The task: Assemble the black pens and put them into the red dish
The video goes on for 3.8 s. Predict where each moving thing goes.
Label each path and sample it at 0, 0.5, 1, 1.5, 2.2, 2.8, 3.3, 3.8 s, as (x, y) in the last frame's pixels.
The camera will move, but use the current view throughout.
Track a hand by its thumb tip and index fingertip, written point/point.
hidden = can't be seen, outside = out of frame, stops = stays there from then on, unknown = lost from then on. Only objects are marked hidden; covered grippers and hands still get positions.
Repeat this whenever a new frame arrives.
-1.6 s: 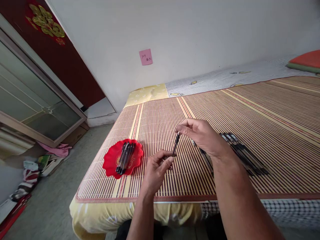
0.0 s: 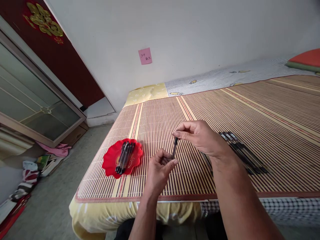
black pen with clear barrel: (174, 151) (167, 147) (166, 148) (165, 149) (170, 152) (169, 149) (168, 149) (165, 148)
black and clear pen cap: hidden (193, 141) (193, 141) (177, 146) (175, 124) (173, 124) (170, 127) (163, 135)
left hand: (179, 159)/(171, 161) (171, 155)/(169, 155) (168, 154)/(167, 152) (169, 156)/(167, 153) (172, 158)/(172, 155) (170, 157)/(170, 154) (169, 156)/(170, 152) (166, 156)/(166, 154)
right hand: (170, 133)/(175, 137) (189, 127)/(182, 126) (186, 140)/(186, 143) (180, 149)/(180, 149) (175, 124)/(174, 119) (175, 124)/(174, 120) (172, 128)/(172, 123) (165, 135)/(165, 131)

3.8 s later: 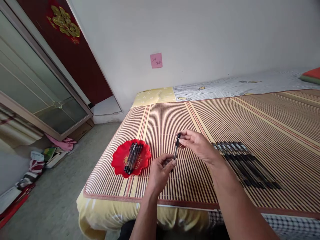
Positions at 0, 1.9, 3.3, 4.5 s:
black pen with clear barrel: (175, 153) (139, 150) hidden hidden
clear pen barrel with black grip: (229, 168) (229, 168) (190, 170) (186, 160)
thin pen refill with silver tip: hidden hidden (183, 159) (190, 149)
left hand: (177, 160)/(176, 158) (150, 150)/(147, 148) (188, 170)/(183, 169) (187, 156)/(185, 159)
right hand: (178, 140)/(176, 136) (203, 144)/(211, 148) (187, 163)/(184, 161) (188, 141)/(190, 140)

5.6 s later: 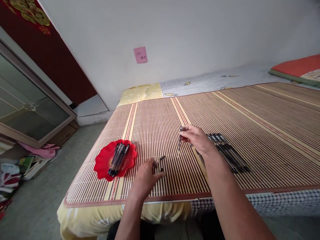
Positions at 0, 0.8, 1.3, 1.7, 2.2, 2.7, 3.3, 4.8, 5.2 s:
clear pen barrel with black grip: (155, 164) (154, 156) (147, 155) (140, 152) (145, 153) (136, 150) (131, 151) stops
thin pen refill with silver tip: (179, 142) (188, 150) (194, 156) (194, 156) (194, 156) hidden hidden hidden hidden
small black pen end plug: (162, 170) (162, 170) (168, 147) (160, 144) (149, 149) (152, 143) (149, 149) (149, 149) (148, 145)
left hand: (160, 165)/(156, 167) (157, 149)/(163, 153) (147, 145)/(155, 147) (147, 150)/(148, 147) (150, 151)/(151, 151) (141, 148)/(142, 147) (137, 148)/(136, 149) (140, 151)/(137, 149) (139, 148)/(136, 151)
right hand: (179, 133)/(181, 132) (178, 148)/(178, 148) (169, 149)/(167, 150) (159, 143)/(157, 140) (151, 150)/(149, 145) (152, 146)/(150, 143) (150, 150)/(150, 151) (150, 144)/(157, 156) (152, 146)/(153, 146)

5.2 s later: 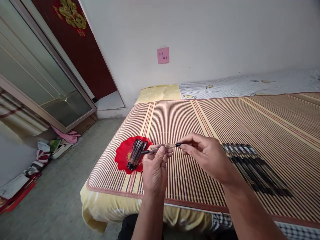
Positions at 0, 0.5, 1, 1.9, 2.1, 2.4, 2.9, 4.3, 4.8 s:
clear pen barrel with black grip: (159, 149) (159, 149) (159, 149) (165, 149) (171, 152) (171, 154) (169, 152) (181, 157) (181, 157)
thin pen refill with silver tip: hidden hidden hidden hidden hidden (218, 157) (190, 143) (232, 128) (225, 133)
small black pen end plug: (178, 144) (179, 147) (178, 148) (174, 166) (177, 170) (173, 172) hidden hidden hidden
left hand: (166, 146)/(161, 148) (168, 146)/(164, 147) (166, 146)/(162, 146) (168, 146)/(170, 145) (175, 149)/(177, 148) (176, 150)/(179, 151) (184, 154)/(180, 152) (184, 152)/(190, 164) (184, 154)/(189, 164)
right hand: (180, 145)/(179, 146) (178, 144)/(180, 152) (174, 145)/(182, 156) (215, 153)/(216, 157) (214, 156)/(213, 155) (213, 158)/(213, 157) (185, 143)/(185, 144) (228, 119)/(226, 118) (219, 122)/(215, 120)

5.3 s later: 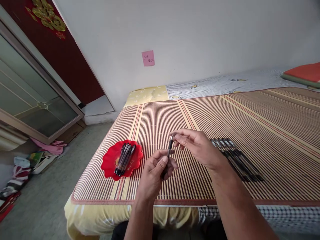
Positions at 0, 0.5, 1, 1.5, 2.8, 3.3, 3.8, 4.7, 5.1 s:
clear pen barrel with black grip: (167, 158) (163, 159) (159, 155) (159, 154) (169, 158) (170, 158) (170, 157) (162, 154) (165, 155)
left hand: (169, 156)/(172, 154) (166, 155)/(165, 155) (160, 155)/(156, 147) (160, 152)/(160, 144) (170, 156)/(172, 149) (172, 157)/(174, 149) (171, 157)/(173, 149) (164, 152)/(163, 148) (167, 153)/(166, 148)
right hand: (173, 137)/(170, 138) (160, 144)/(163, 149) (157, 145)/(163, 152) (165, 140)/(162, 143) (174, 138)/(171, 139) (174, 139)/(173, 141) (174, 136)/(171, 140) unknown

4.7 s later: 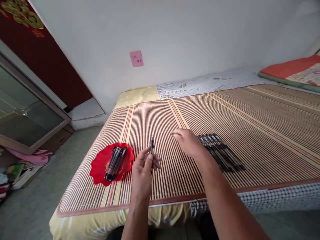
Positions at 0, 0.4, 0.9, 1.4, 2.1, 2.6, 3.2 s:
clear pen barrel with black grip: (151, 155) (154, 156) (153, 156) (155, 156) (157, 155) (142, 153) (115, 162)
black and clear pen cap: hidden hidden (176, 145) (170, 133) (161, 141) (146, 143) (118, 152)
left hand: (153, 153)/(152, 148) (156, 153)/(156, 149) (157, 154)/(156, 149) (159, 155)/(158, 150) (159, 155)/(157, 152) (141, 156)/(140, 156) (116, 162)/(116, 161)

